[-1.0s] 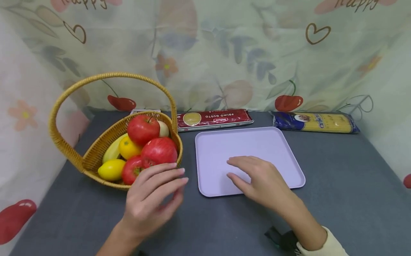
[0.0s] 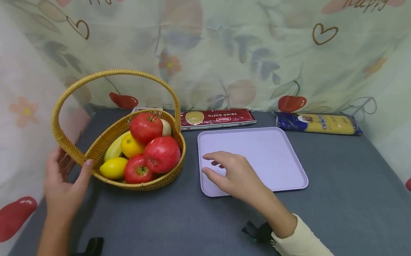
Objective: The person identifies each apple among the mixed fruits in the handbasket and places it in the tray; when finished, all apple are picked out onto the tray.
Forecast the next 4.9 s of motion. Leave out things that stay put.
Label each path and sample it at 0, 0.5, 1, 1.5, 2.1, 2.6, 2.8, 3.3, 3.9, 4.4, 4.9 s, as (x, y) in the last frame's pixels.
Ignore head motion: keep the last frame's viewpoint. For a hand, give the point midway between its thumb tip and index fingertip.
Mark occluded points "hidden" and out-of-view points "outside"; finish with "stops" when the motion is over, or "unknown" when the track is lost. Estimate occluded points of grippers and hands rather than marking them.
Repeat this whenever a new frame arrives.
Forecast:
red apple: (162, 154) (162, 154) (161, 155) (155, 158) (156, 159) (163, 151) (164, 151) (170, 141) (186, 127) (202, 120) (205, 128)
left hand: (83, 151) (90, 154) stops
right hand: (203, 164) (184, 155) (166, 152) (161, 164) (157, 157) (164, 150) (165, 149) (171, 139) (190, 127) (202, 120) (205, 125)

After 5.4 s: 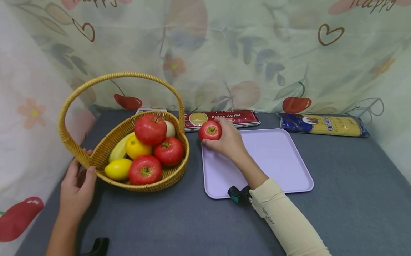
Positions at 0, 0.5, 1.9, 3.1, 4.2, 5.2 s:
red apple: (150, 130) (150, 130) (150, 130) (150, 131) (161, 133) (193, 131)
right hand: (209, 130) (211, 131) (162, 128) (155, 128) (165, 130) (197, 129)

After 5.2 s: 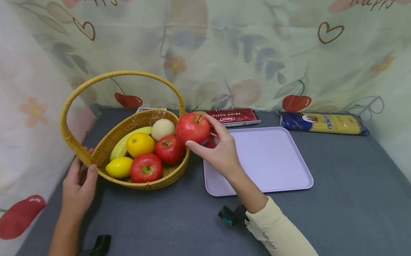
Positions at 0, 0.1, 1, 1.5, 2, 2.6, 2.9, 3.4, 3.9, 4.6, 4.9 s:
red apple: (193, 129) (196, 128) (233, 117) (242, 127) (242, 132) stops
red apple: (146, 169) (146, 169) (146, 169) (146, 169) (146, 169) (146, 169) (146, 169) (146, 169) (145, 170) (140, 164) (139, 159)
right hand: (197, 128) (200, 126) (234, 114) (243, 122) (242, 129) (240, 129) (233, 121) (180, 144) (149, 166) (144, 162) (144, 158)

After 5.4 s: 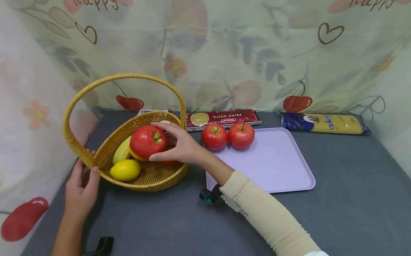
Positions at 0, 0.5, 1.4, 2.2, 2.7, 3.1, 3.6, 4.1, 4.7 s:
red apple: (148, 143) (155, 146) (173, 143) (195, 134) (225, 119) (252, 110) (277, 110) (276, 124) (273, 131)
right hand: (154, 139) (159, 143) (175, 137) (198, 131) (228, 118) (253, 109) (278, 107) (276, 118) (273, 126)

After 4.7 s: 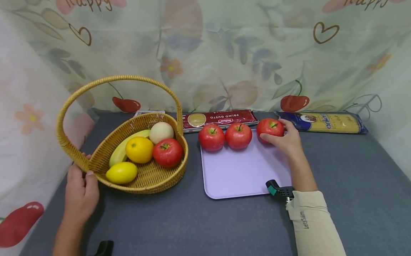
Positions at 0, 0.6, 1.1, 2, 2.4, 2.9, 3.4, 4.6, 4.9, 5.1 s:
red apple: (168, 154) (168, 154) (168, 154) (168, 154) (168, 154) (165, 157) (161, 157) (153, 168) (157, 166) (159, 164)
right hand: (270, 126) (266, 130) (266, 130) (265, 120) (225, 127) (166, 152) (163, 157) (152, 164) (155, 163) (158, 161)

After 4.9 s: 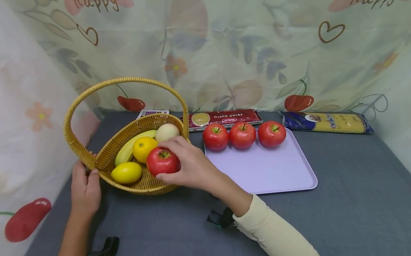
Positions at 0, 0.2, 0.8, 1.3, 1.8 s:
red apple: (163, 163) (166, 161) (185, 149) (206, 146) (217, 153)
right hand: (160, 161) (163, 159) (182, 148) (203, 144) (214, 150)

